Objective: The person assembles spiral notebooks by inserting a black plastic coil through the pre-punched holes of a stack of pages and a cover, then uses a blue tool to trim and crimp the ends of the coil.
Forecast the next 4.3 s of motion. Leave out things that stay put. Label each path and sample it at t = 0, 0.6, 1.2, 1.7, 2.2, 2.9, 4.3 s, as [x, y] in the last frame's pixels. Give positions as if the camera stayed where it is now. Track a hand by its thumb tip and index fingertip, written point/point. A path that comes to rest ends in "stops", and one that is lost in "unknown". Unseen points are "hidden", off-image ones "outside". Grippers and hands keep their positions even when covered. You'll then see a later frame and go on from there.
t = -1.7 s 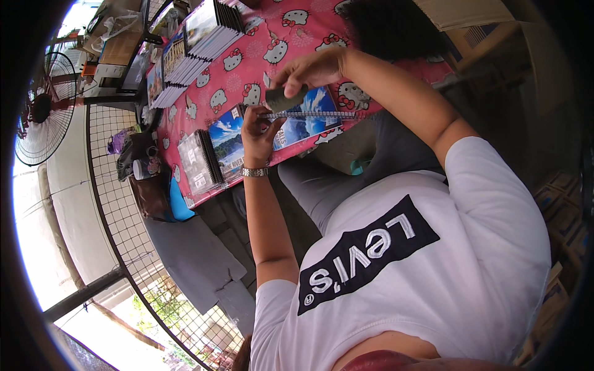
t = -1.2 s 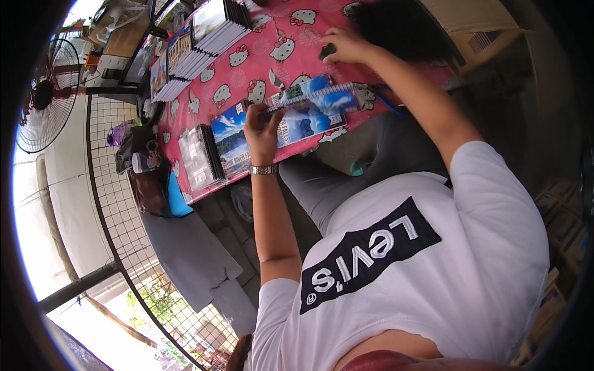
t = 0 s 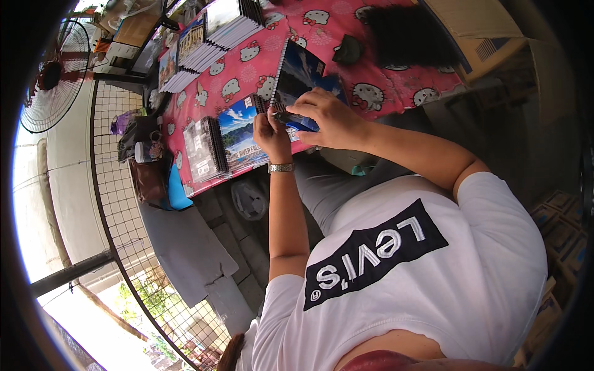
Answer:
dark green rubber pad: [348, 50] [348, 50] [348, 50] [348, 50] [348, 50] [348, 50] [339, 93]
blue-handled pliers: [295, 121] [306, 130] [395, 96] stops
blue waterfall-cover notebook: [299, 79] [299, 84] [249, 128] [244, 131] stops
blue waterfall-cover notebook: [326, 94] [326, 94] [326, 94] [326, 94] [340, 89] [351, 95] [317, 107]
black plastic coil: hidden hidden hidden hidden [377, 50] [352, 102] [355, 109]
left hand: [273, 117]/[271, 113] [272, 116]/[268, 107] [239, 118]/[231, 105] [242, 122]/[233, 114] [305, 83]/[307, 77] [327, 110]/[325, 103] [330, 121]/[316, 114]
right hand: [300, 136]/[290, 110] [298, 131]/[290, 121] [398, 42]/[399, 30] [412, 18]/[415, 15] [370, 52]/[360, 45] [351, 105]/[342, 99] [349, 99]/[325, 99]

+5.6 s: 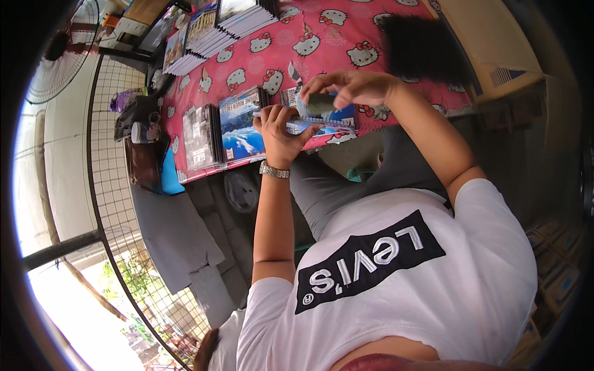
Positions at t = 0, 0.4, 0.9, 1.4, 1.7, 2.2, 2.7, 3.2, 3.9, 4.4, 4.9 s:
dark green rubber pad: [320, 104] [305, 104] [298, 109] [307, 96] [357, 56] stops
blue-handled pliers: [404, 108] [404, 108] [404, 108] [404, 108] [404, 108] [326, 123] [301, 125] [298, 125] [397, 109] stops
blue waterfall-cover notebook: [304, 123] [302, 124] [304, 121] [314, 117] [307, 102] [310, 95] [313, 86] [316, 85] [240, 124] [250, 122] [250, 122]
black plastic coil: [332, 127] [321, 127] [319, 123] [325, 118] [300, 85] [298, 77] [295, 79] [299, 80] [260, 120] [269, 117] [269, 117]
left hand: [319, 127]/[295, 114] [316, 131]/[292, 117] [299, 125]/[282, 114] [305, 118]/[289, 107] [281, 116]/[276, 106] [282, 115]/[277, 108] [280, 113]/[277, 110] [281, 120]/[278, 109] [219, 150]/[218, 150] [229, 135]/[220, 133] [324, 96]/[325, 79]
right hand: [338, 106]/[307, 101] [322, 109]/[296, 105] [315, 117]/[286, 109] [320, 106]/[302, 95] [372, 78]/[372, 60] [331, 130]/[323, 110] [306, 135]/[298, 114] [300, 134]/[293, 116] [400, 75]/[403, 64] [426, 41]/[431, 34] [426, 25]/[429, 18]

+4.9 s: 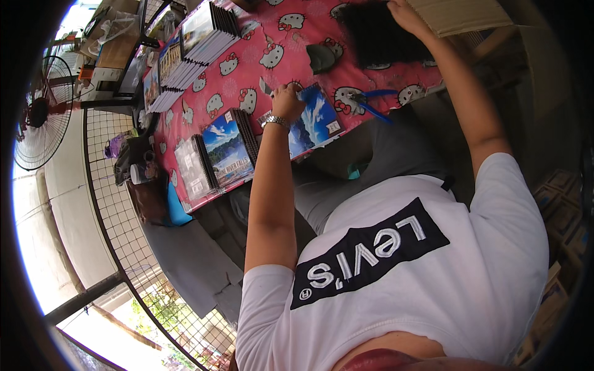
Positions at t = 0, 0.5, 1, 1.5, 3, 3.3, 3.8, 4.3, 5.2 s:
dark green rubber pad: [322, 58] [322, 58] [322, 58] [322, 58] [316, 107] [305, 114] [299, 107] [268, 117] [323, 51]
blue waterfall-cover notebook: [309, 121] [282, 133] [283, 127] [284, 128] [288, 128] [286, 128] [288, 132] [287, 136] [287, 121]
black plastic coil: [392, 7] [374, 40] [345, 92] [328, 102] [334, 124] [327, 124] [311, 129] [296, 132] [282, 108]
left hand: [300, 104]/[298, 87] [301, 117]/[301, 105] [306, 115]/[303, 105] [317, 113]/[312, 100] [316, 130]/[296, 116] [300, 131]/[283, 119] [301, 135]/[281, 124] [274, 139]/[257, 129] [261, 143]/[254, 138]
right hand: [382, 6]/outside [339, 110]/[331, 93] [329, 94]/[321, 92] [322, 103]/[319, 93] [329, 122]/[309, 118] [316, 117]/[300, 115] [301, 120]/[293, 119] [277, 122]/[268, 120] [338, 78]/[333, 56]

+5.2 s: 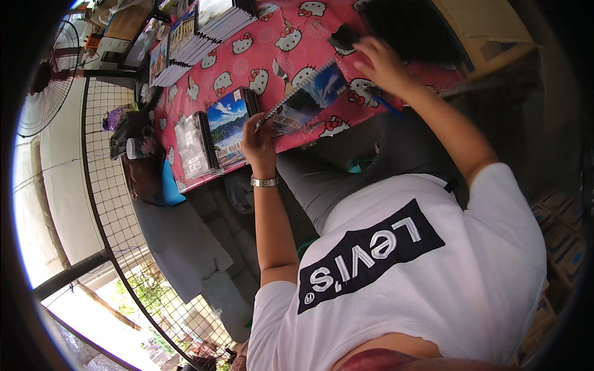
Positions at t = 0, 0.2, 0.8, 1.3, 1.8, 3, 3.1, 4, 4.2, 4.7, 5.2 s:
blue-handled pliers: [384, 102] [382, 99] [294, 143] [307, 166] [337, 115] [263, 143] [263, 140] [271, 143] [270, 138] [272, 138] [272, 148]
blue waterfall-cover notebook: [304, 99] [304, 94] [308, 94] [251, 116] [237, 122] [232, 128] stops
black plastic coil: [297, 88] [291, 84] [298, 87] [244, 101] [257, 116] [253, 119] stops
left hand: [271, 121]/[264, 115] [272, 120]/[266, 116] [274, 129]/[270, 118] [205, 116]/[203, 106] [235, 122]/[221, 112] [264, 158]/[266, 161] [260, 161]/[265, 162] [268, 153]/[266, 155] stops
right hand: [357, 67]/[355, 45] [384, 111]/[379, 88] [304, 147]/[287, 124] [318, 171]/[296, 156] [346, 125]/[334, 110] [280, 132]/[276, 129] [277, 128]/[273, 127] [280, 132]/[280, 129] [282, 127]/[279, 123] [278, 126]/[277, 122] [278, 134]/[278, 130]

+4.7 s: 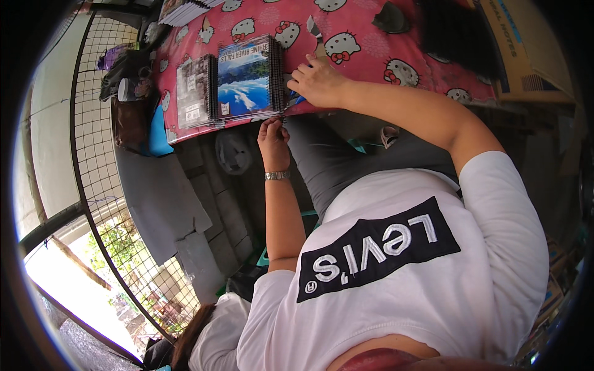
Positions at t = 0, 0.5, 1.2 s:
blue-handled pliers: [294, 97] [293, 108] [330, 91]
left hand: [277, 117]/[277, 119] [280, 117]/[280, 118] [195, 169]/[200, 168]
right hand: [299, 87]/[298, 83] [296, 96]/[296, 92] [329, 100]/[329, 83]

